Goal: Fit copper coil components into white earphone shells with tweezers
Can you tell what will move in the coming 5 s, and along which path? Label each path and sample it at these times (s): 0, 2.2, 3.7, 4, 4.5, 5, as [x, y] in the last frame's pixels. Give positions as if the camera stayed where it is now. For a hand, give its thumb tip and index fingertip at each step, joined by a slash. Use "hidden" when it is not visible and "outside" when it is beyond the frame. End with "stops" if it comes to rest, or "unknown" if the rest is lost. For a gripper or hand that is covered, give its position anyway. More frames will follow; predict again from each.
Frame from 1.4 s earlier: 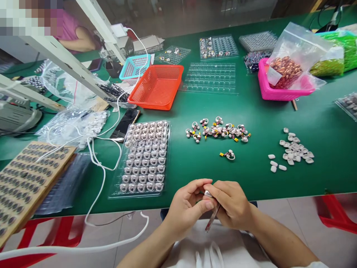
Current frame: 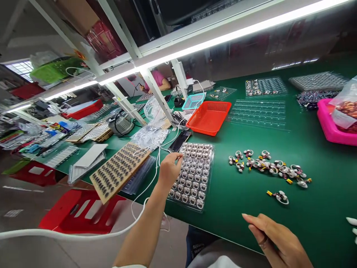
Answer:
metal tweezers: [264, 240] outside [276, 228] [277, 237] [271, 224] [272, 225]
white earphone shell with yellow wired part: [281, 197] [281, 197] [258, 227] [256, 223] [257, 224] [259, 225]
left hand: [180, 158]/[183, 156] [248, 212]/[254, 210] [259, 232]/[256, 222] [250, 224]/[252, 222] [256, 217]/[258, 215] [258, 225]/[262, 223]
right hand: [255, 233]/[243, 218] outside [262, 225]/[255, 225] [267, 231]/[258, 226] [262, 224]/[257, 224] [264, 224]/[259, 226]

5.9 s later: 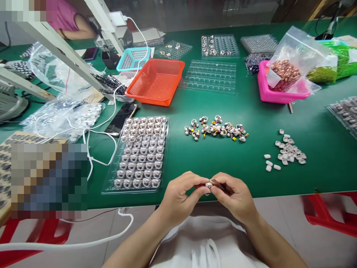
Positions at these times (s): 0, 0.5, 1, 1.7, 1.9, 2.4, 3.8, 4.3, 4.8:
metal tweezers: [221, 187] [219, 179] [220, 182] [221, 190] [221, 192] [222, 195] [225, 202] [225, 187] [224, 175]
white earphone shell with yellow wired part: [209, 186] [209, 183] [209, 184] [207, 186] [206, 191] [205, 201] [211, 192] [210, 189] [210, 186]
left hand: [208, 187]/[212, 186] [207, 186]/[212, 184] [207, 187]/[211, 184] [205, 187]/[210, 185] [206, 191]/[207, 195] [211, 207]/[203, 200] [212, 197]/[209, 189] unknown
right hand: [211, 187]/[209, 189] [211, 185]/[208, 186] [211, 186]/[210, 188] [211, 188]/[208, 188] [210, 192]/[207, 194] [207, 202]/[207, 207] [220, 189]/[210, 184] unknown

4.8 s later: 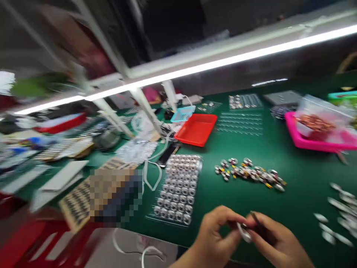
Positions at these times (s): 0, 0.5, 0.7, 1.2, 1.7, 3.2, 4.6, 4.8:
metal tweezers: [260, 226] [258, 232] [258, 233] [255, 236] [259, 238] [248, 236] [240, 219] [246, 226]
white earphone shell with yellow wired part: [244, 232] [239, 229] [240, 230] [241, 234] [242, 232] [237, 238] [237, 228] [237, 228]
left hand: [248, 235]/[250, 227] [239, 229]/[240, 223] [237, 229]/[240, 222] [244, 231]/[246, 229] [249, 233]/[246, 228] [245, 236]/[240, 234] [236, 235]/[239, 232] [237, 233]/[237, 230]
right hand: [247, 235]/[250, 244] [250, 233]/[245, 226] [249, 232]/[244, 228] [249, 237]/[245, 232] [250, 236]/[245, 238] [247, 245]/[243, 246] [239, 229]/[241, 238] [241, 229]/[238, 236]

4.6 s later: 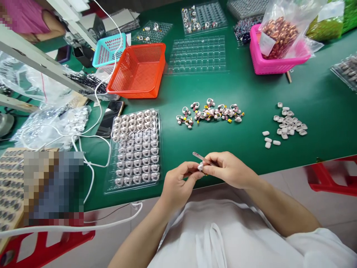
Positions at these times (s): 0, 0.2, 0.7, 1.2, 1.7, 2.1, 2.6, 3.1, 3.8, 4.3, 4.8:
metal tweezers: [203, 159] [208, 163] [211, 175] [200, 182] [204, 179] [236, 155] [247, 170] [233, 172] [230, 178] [233, 177] [239, 163]
white earphone shell with yellow wired part: [201, 167] [200, 167] [200, 169] [198, 170] [196, 171] [194, 172] [195, 164] [193, 166] [194, 169] [195, 173] [195, 174]
left hand: [201, 172]/[202, 169] [200, 171]/[200, 168] [202, 174]/[199, 172] [200, 174]/[197, 172] [198, 174]/[200, 166] [195, 170]/[197, 166] [194, 162]/[196, 155] [195, 164]/[195, 158] [196, 166]/[197, 160] [198, 169]/[200, 166] [198, 171]/[199, 169]
right hand: [202, 168]/[205, 173] [203, 167]/[201, 173] [208, 176]/[201, 178] [206, 178]/[197, 180] [208, 175]/[197, 179] [224, 155]/[213, 155] [231, 169]/[222, 162] [218, 173]/[214, 167] [216, 181]/[210, 175] [222, 185]/[217, 179] [232, 165]/[222, 171]

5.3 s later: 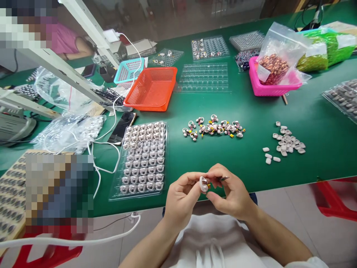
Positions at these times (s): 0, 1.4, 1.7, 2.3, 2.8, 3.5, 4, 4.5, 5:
metal tweezers: [220, 179] [222, 173] [222, 175] [221, 175] [221, 177] [220, 178] [216, 170] stops
left hand: [206, 181]/[206, 178] [207, 184]/[209, 176] [206, 185]/[208, 176] [207, 184]/[210, 177] [206, 187]/[210, 179] [207, 189]/[210, 182] [207, 179]/[209, 176] [205, 178]/[207, 176] [207, 183]/[209, 177]
right hand: [207, 191]/[205, 180] [208, 183]/[212, 182] [209, 185]/[214, 184] [209, 182]/[216, 185] [209, 185]/[215, 185] [208, 186]/[215, 187] [207, 183]/[211, 181] [210, 178]/[210, 178] [210, 183]/[210, 180]

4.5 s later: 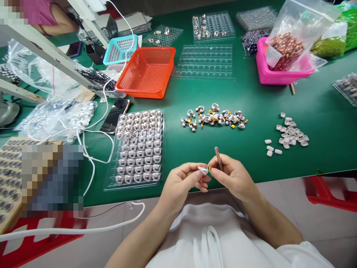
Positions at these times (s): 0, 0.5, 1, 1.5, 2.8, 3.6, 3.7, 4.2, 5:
metal tweezers: [219, 160] [219, 162] [217, 167] [218, 168] [218, 163] [225, 168] [225, 170] [245, 159] [239, 176]
white earphone shell with yellow wired part: [204, 170] [206, 176] [206, 179] [206, 180] [205, 176] [208, 176] [210, 177] [196, 170] [200, 176]
left hand: [205, 170]/[207, 168] [206, 175]/[208, 169] [205, 176]/[210, 169] [207, 178]/[211, 172] [206, 172]/[207, 171] [210, 175]/[211, 172] [211, 176]/[211, 172] [196, 167]/[202, 166] [197, 174]/[204, 168]
right hand: [210, 170]/[209, 170] [210, 175]/[209, 172] [209, 176]/[213, 177] [209, 177]/[216, 179] [210, 176]/[209, 175] [213, 173]/[212, 174] [213, 173]/[213, 175] [231, 158]/[220, 157] [226, 178]/[221, 173]

